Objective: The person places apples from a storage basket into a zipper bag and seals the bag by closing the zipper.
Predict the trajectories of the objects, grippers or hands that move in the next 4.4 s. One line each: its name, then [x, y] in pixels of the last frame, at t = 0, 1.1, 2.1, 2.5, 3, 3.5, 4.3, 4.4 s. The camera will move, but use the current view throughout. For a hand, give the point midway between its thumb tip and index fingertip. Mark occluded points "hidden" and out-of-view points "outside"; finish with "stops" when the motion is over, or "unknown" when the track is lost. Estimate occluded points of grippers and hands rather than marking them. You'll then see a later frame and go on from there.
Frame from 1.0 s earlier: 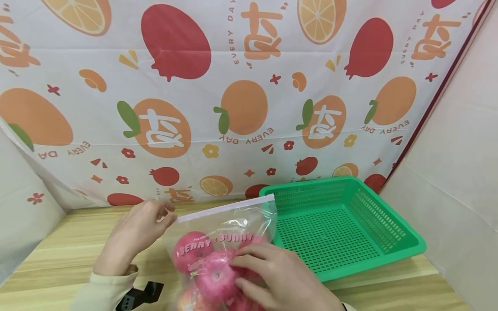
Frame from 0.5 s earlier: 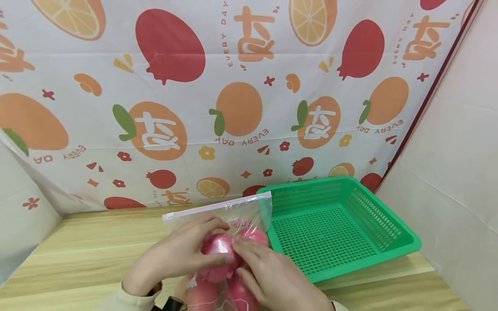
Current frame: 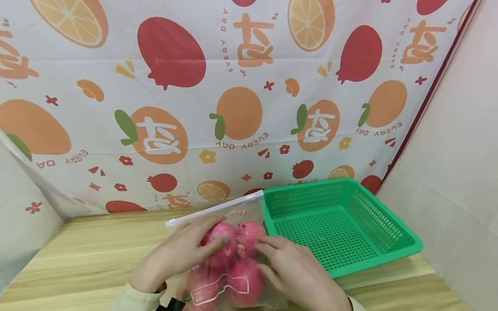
left hand: [217, 230] [210, 214] [216, 216] [223, 220] [221, 230] [221, 234] [214, 238] [209, 238]
right hand: [240, 258] [237, 263] [241, 269] [242, 271] [234, 275] [233, 280] [230, 287] [230, 285]

